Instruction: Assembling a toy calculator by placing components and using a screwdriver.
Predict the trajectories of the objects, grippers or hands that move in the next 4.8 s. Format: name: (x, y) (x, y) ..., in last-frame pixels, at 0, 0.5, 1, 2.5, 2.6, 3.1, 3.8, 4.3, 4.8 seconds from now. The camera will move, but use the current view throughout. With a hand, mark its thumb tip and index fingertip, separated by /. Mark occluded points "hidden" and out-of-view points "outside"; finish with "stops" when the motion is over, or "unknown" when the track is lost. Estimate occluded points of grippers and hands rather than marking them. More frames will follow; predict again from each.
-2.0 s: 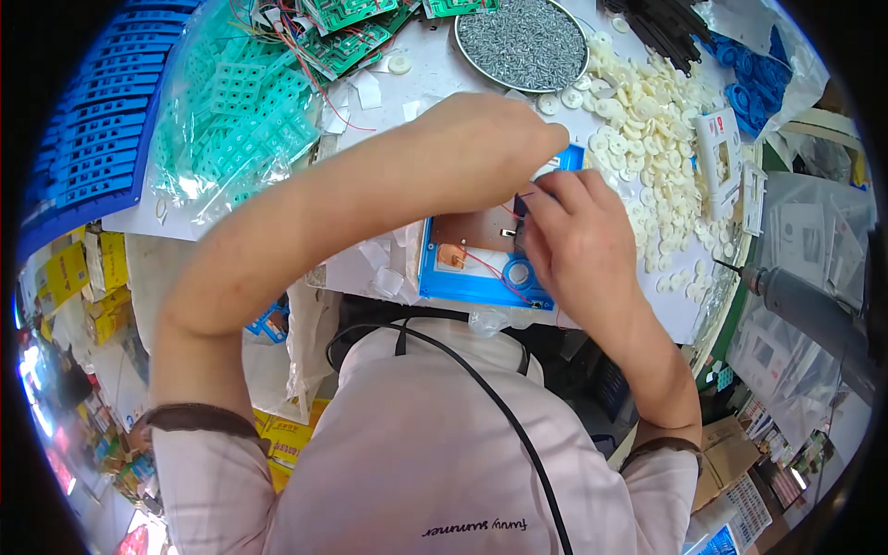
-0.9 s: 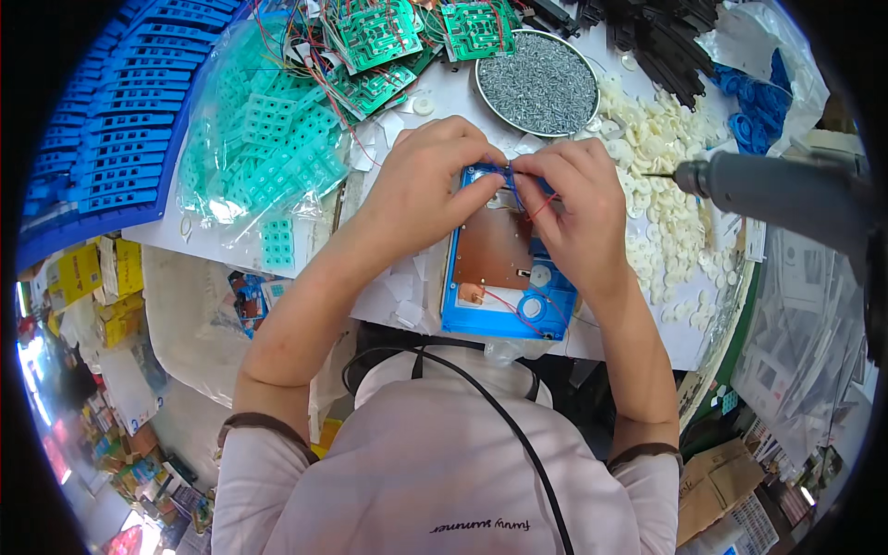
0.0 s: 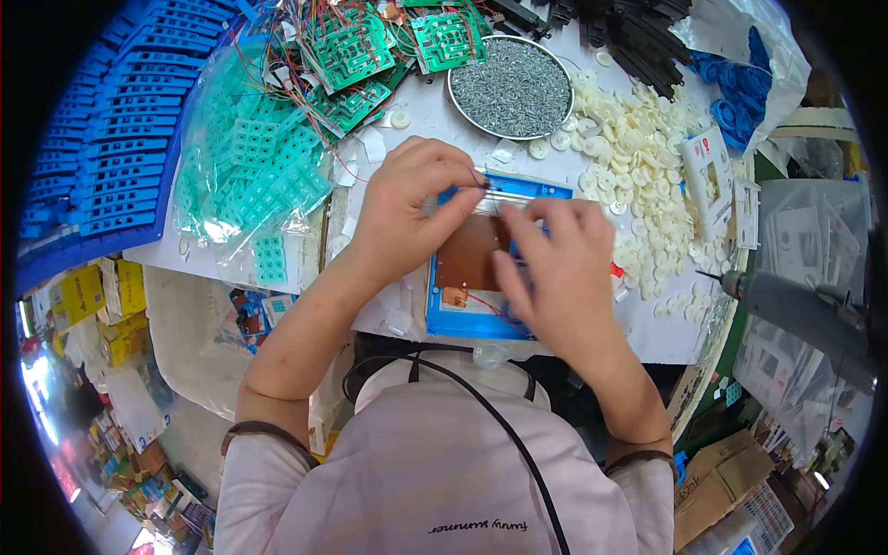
black plastic slot mechanism: hidden hidden hidden (508, 246) (508, 247) (512, 261) (488, 253) (501, 258) (500, 258)
left hand: (475, 199)/(473, 190) (472, 256)/(483, 243) (471, 252)/(485, 235) (464, 242)/(467, 231) (468, 233)/(472, 222) (462, 210)/(467, 199) (426, 213)/(431, 209) (471, 236)/(466, 226) (474, 237)/(466, 227)
right hand: (508, 260)/(509, 215) (549, 347)/(528, 308) (667, 52)/(678, 38) (528, 272)/(529, 213) (526, 266)/(522, 213) (538, 273)/(527, 222) (517, 271)/(505, 215) (527, 278)/(514, 220) (527, 280)/(512, 223)

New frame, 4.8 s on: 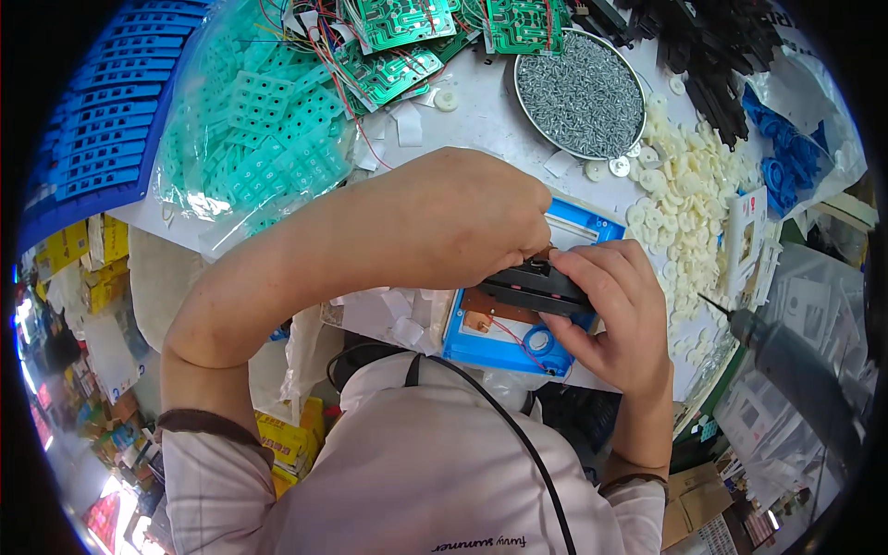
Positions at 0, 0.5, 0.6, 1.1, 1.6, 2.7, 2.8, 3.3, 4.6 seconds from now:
black plastic slot mechanism: (536, 287) (540, 289) (536, 292) (543, 316) (528, 300) (527, 273) (527, 273) (526, 276) (520, 291)
left hand: (514, 261)/(507, 247) (512, 253)/(505, 247) (509, 259)/(503, 250) (502, 281)/(500, 270) (506, 271)/(508, 257) (503, 237)/(502, 228) (502, 236)/(501, 226) (505, 241)/(503, 231) (524, 251)/(505, 244)
right hand: (557, 313)/(561, 255) (556, 312)/(560, 255) (552, 316)/(555, 260) (542, 325)/(542, 280) (543, 312)/(545, 268) (539, 297)/(546, 242) (539, 296)/(546, 242) (542, 294)/(546, 240) (543, 312)/(540, 265)

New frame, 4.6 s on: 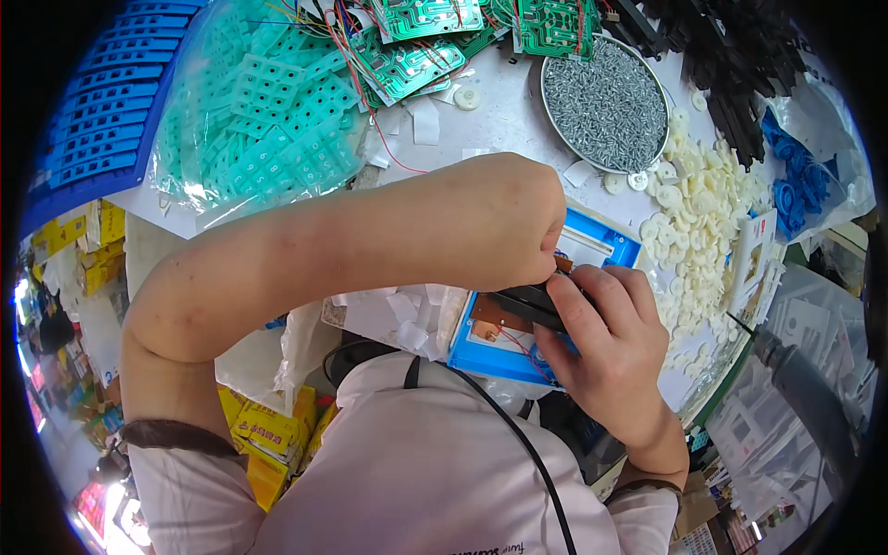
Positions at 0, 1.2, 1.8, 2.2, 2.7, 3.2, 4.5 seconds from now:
black plastic slot mechanism: (531, 302) (581, 300) (581, 300) (581, 300) (553, 286) (550, 292) (555, 257)
gray electric screwdriver: (808, 393) (808, 393) (765, 466) (729, 486) (724, 449) (703, 446) (832, 351)
left hand: (539, 263)/(519, 254) (621, 125)/(612, 127) (566, 316)/(591, 309) (548, 329)/(572, 317) (502, 317)/(531, 278) (513, 325)/(536, 275) (525, 273)/(545, 223)
right hand: (552, 324)/(554, 279) (625, 473)/(668, 454) (743, 536)/(791, 469) outside/(725, 499) (677, 512)/(723, 426) (632, 493)/(683, 406) (587, 305)/(610, 274)

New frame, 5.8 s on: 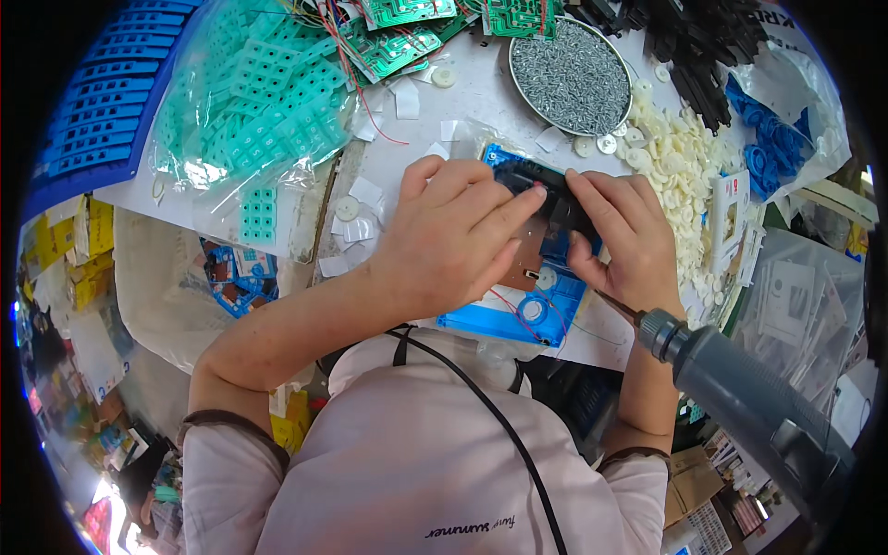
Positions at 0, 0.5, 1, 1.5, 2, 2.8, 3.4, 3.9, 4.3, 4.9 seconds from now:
blue toy casing with circuit board: (524, 257) (524, 257) (524, 257) (524, 257) (524, 257) (524, 257) (524, 257) (205, 340) (198, 283) hidden
black plastic slot mechanism: (545, 197) (547, 197) (545, 195) (540, 194) (555, 203) (579, 219) (573, 214) hidden hidden hidden
gray electric screwdriver: (756, 409) (756, 409) (756, 409) (796, 333) (778, 312) (774, 311) (750, 264) (777, 377) stops
left hand: (498, 247)/(539, 195) (487, 261)/(532, 216) (514, 185)/(537, 157) (565, 80)/(556, 70) (581, 232)/(587, 226) (578, 238)/(585, 208) (568, 233)/(572, 199) (168, 335)/(169, 238) (186, 308)/(173, 320) (405, 352)/(418, 317)
right hand: (581, 234)/(572, 175) (569, 235)/(561, 194) (583, 234)/(589, 185) (795, 370)/(823, 280) (783, 348)/(820, 257) (761, 300)/(790, 222) (667, 212)/(687, 177) (801, 226)/(770, 156) (742, 157)/(747, 139) (721, 268)/(730, 250)

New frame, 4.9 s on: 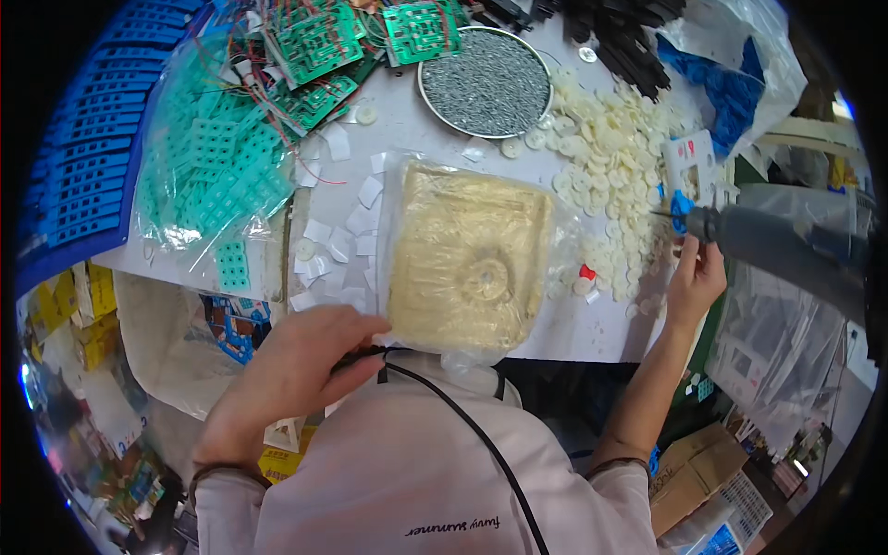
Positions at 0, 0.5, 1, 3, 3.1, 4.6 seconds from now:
blue plastic dial wheel: (680, 205) (667, 245) (500, 314) (484, 283) stops
blue plastic dial wheel: (681, 219) (644, 263) stops
white printed faceplate: hidden hidden hidden (728, 227) (728, 220) (428, 264)
left hand: (375, 370)/(382, 336) (463, 354)/(473, 332) (481, 323)/(473, 320) unknown
right hand: (697, 240)/(704, 220) (687, 241)/(689, 227) (518, 305)/(520, 274) (708, 287)/(714, 280) (720, 260)/(728, 253) (487, 316)/(514, 219)

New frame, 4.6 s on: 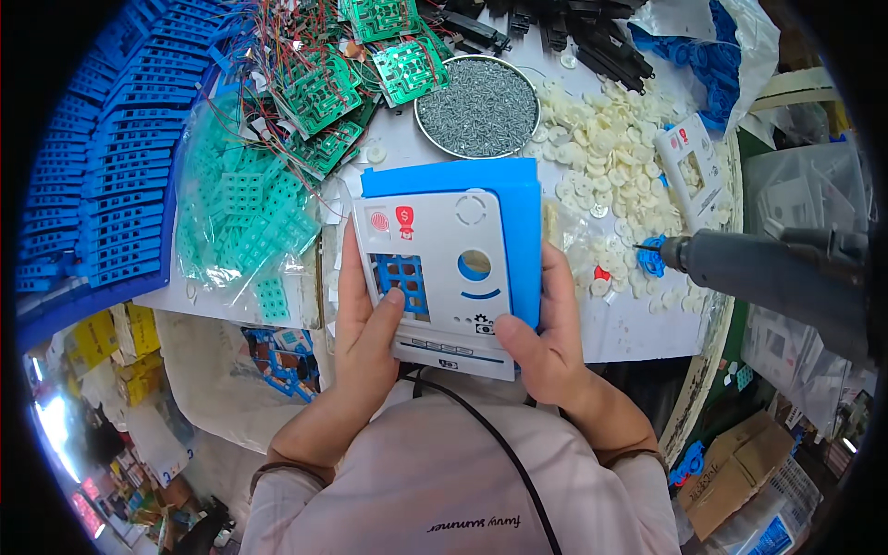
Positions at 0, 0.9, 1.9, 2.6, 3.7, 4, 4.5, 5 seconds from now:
white printed faceplate: (437, 282) (421, 289) (415, 279) (430, 280) (483, 292) (462, 192) (479, 227) (484, 231)
blue toy casing with keypad holes: (472, 243) (459, 245) (432, 256) (447, 255) (500, 269) (471, 255) (486, 277) (487, 275)
left hand: (400, 296)/(353, 218) (387, 299)/(350, 229) (341, 286)/(358, 242) (344, 223)/(376, 224) (310, 217)/(382, 218) (399, 278)/(380, 201) (429, 312)/(404, 237) (430, 321)/(413, 246)
right hand: (494, 322)/(510, 231) (473, 328)/(484, 251) (479, 373)/(477, 267) (487, 352)/(500, 269) (538, 328)/(538, 290) (590, 282)/(590, 208) (529, 314)/(549, 248) (521, 325)/(533, 265)

